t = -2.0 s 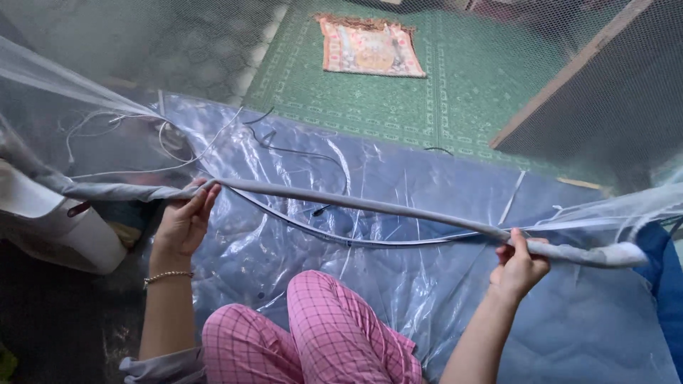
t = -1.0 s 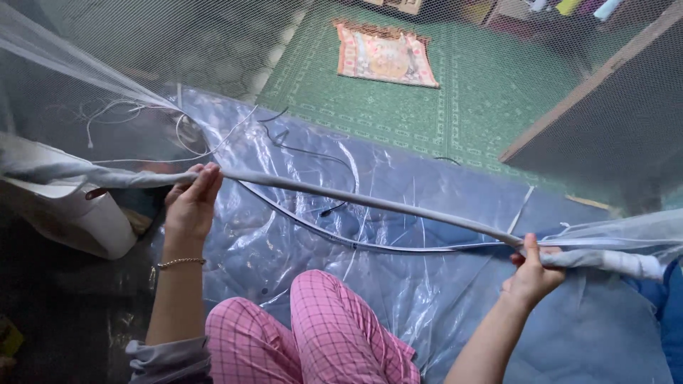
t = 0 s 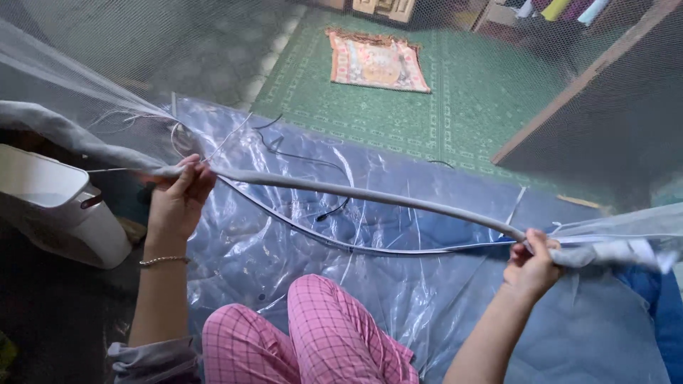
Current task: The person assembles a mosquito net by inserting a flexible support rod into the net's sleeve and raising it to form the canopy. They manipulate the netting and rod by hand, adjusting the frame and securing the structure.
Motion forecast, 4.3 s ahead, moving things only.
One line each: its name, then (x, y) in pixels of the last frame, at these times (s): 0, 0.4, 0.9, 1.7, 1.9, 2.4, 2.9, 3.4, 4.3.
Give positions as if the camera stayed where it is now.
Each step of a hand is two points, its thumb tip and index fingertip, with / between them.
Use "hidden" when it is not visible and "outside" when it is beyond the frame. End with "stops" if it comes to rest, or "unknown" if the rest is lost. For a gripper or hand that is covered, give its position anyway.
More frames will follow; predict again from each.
white mesh mosquito net flap with rolled edge: (363, 194) (355, 187) (358, 180) (357, 178) (358, 180) (359, 168) (367, 167) (349, 171) (360, 199)
left hand: (187, 165)/(194, 159) (183, 159)/(176, 148) (177, 153)/(175, 138) (162, 152)/(148, 149) (158, 153)/(146, 146) (156, 131)/(157, 143) (158, 135)/(155, 121) (101, 116)/(81, 109) (136, 124)/(110, 123)
right hand: (531, 233)/(536, 245) (537, 227)/(540, 227) (539, 219)/(549, 240) (557, 218)/(572, 223) (560, 219)/(572, 228) (589, 226)/(590, 218) (583, 220)/(600, 223) (575, 230)/(585, 223) (658, 278)/(643, 278)

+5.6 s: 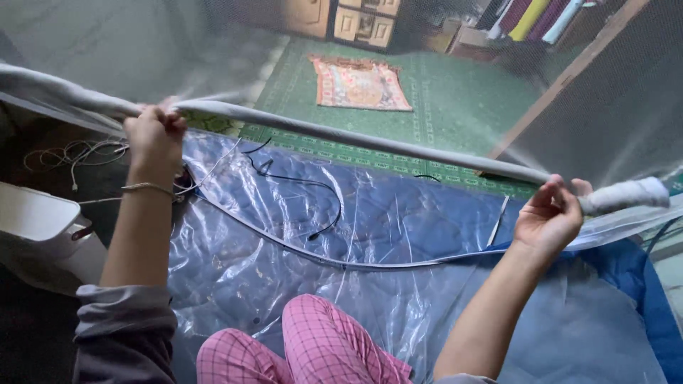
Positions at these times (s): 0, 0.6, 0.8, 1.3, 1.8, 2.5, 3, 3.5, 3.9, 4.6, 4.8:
white mesh mosquito net flap with rolled edge: (357, 140) (366, 136) (360, 131) (363, 110) (362, 107) (348, 83) (359, 69) (351, 67) (353, 46) (352, 48) (354, 26)
left hand: (160, 109)/(151, 102) (160, 90)/(162, 89) (149, 86)/(151, 96) (148, 70)/(154, 72) (139, 69)/(137, 73) (127, 41)/(124, 47) (132, 40)/(133, 40) (119, 29)/(103, 26) (113, 9)/(122, 11) outside outside
right hand: (566, 187)/(578, 183) (571, 180)/(588, 193) (582, 174)/(600, 185) (584, 155)/(596, 153) (590, 134)/(596, 138) (575, 135)/(611, 128) (593, 121)/(596, 118) (580, 118)/(594, 121) (602, 101)/(602, 98) (613, 98)/(618, 82) (614, 99)/(608, 89)

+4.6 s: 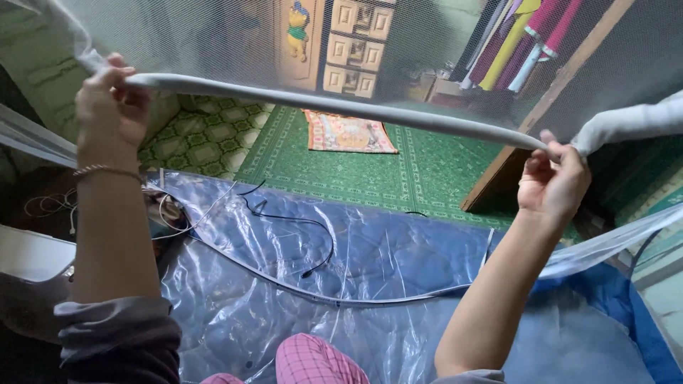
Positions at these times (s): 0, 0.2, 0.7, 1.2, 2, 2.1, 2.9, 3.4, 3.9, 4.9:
white mesh mosquito net flap with rolled edge: (341, 107) (343, 90) (371, 114) (385, 121) (349, 119) (346, 119) (349, 94) (355, 85) (365, 68) (371, 57)
left hand: (122, 65)/(119, 58) (151, 52)/(158, 42) (258, 60)/(272, 69) (257, 73)/(272, 84) (201, 102)/(198, 82) (193, 98)/(185, 81) (153, 61)/(144, 62) (147, 57)/(143, 48) (179, 36)/(156, 33) (164, 22)/(150, 14)
right hand: (560, 147)/(562, 134) (561, 147)/(555, 139) (551, 156)/(566, 156) outside/(662, 185) (548, 152)/(556, 157) (547, 150)/(552, 155) (592, 132)/(588, 138) (582, 124)/(590, 123) (609, 105)/(605, 110) (603, 106)/(611, 100)

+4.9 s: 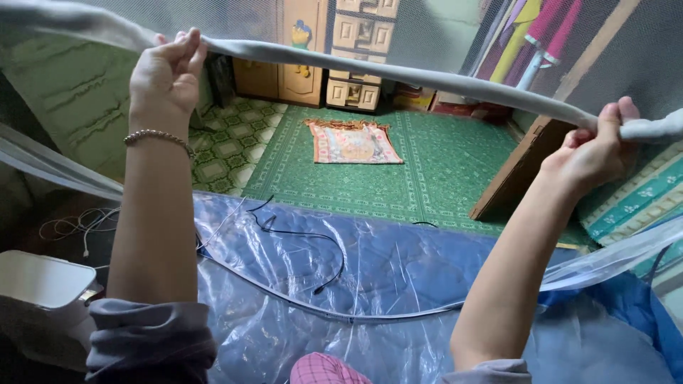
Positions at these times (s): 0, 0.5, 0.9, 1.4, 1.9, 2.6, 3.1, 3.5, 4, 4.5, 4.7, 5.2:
white mesh mosquito net flap with rolled edge: (379, 69) (374, 62) (387, 42) (383, 26) (389, 16) outside outside outside outside outside outside outside
left hand: (176, 43)/(162, 36) (149, 29)/(109, 19) (163, 14)/(162, 8) outside/(159, 3) outside outside outside outside outside outside outside outside
right hand: (616, 111)/(624, 104) (613, 93)/(620, 95) (630, 85)/(634, 91) (630, 59)/(647, 48) (626, 54)/(640, 39) (639, 39)/outside (670, 10)/(660, 5) (662, 0)/outside (656, 4)/(659, 9) outside outside outside

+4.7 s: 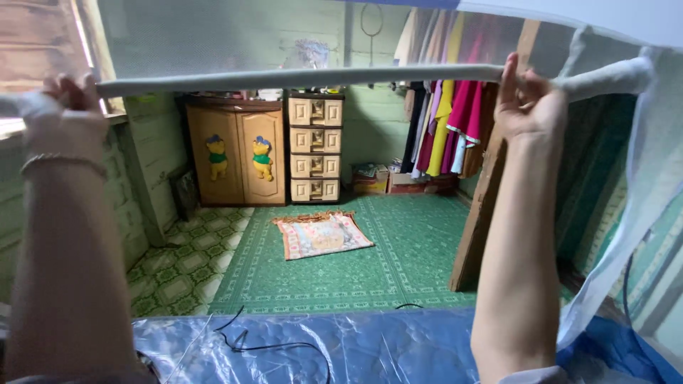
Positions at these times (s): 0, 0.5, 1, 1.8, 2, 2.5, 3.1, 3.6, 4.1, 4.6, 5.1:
white mesh mosquito net flap with rolled edge: (309, 78) (313, 77) (315, 49) (322, 62) (320, 63) (322, 25) (294, 48) (317, 58) (320, 56) (325, 31) (339, 31)
left hand: (47, 83)/(60, 75) (62, 66)/(50, 71) (51, 67)/(66, 65) (71, 52)/(73, 58) (52, 53)/(60, 55) (35, 16)/(42, 16) outside (107, 18)/(130, 34) (498, 53)/(489, 45) (475, 19)/(469, 40) (488, 28)/(478, 45)
right hand: (534, 71)/(530, 66) (540, 65)/(562, 64) (555, 56)/(552, 53) (552, 61)/(570, 54) (547, 63)/(561, 53) (554, 43)/(552, 39) (529, 49)/(533, 60) (521, 46)/(553, 34) (507, 40)/(519, 43) (550, 55)/(535, 54) (534, 56)/(540, 52)

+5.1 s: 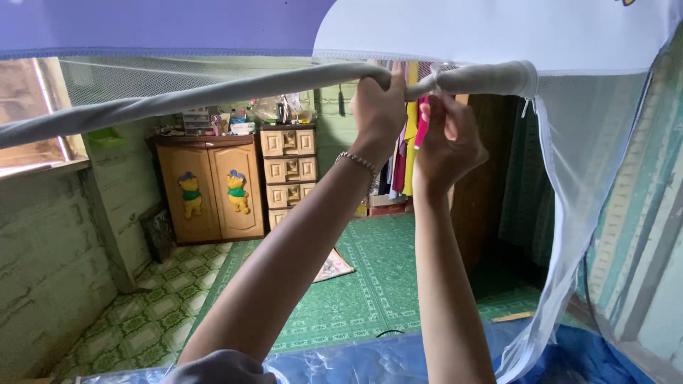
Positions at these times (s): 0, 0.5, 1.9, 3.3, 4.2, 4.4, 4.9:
white mesh mosquito net flap with rolled edge: (261, 84) (261, 97) (206, 164) (202, 160) (161, 173) (171, 162) (152, 155)
left hand: (401, 71)/(396, 86) (405, 90)/(399, 100) outside/(1, 202) outside outside outside outside
right hand: (432, 96)/(437, 92) (434, 96)/(433, 85) (218, 153)/(222, 150) (161, 158)/(156, 158) (121, 173)/(127, 176) (144, 164)/(138, 161) (99, 151)/(101, 152)

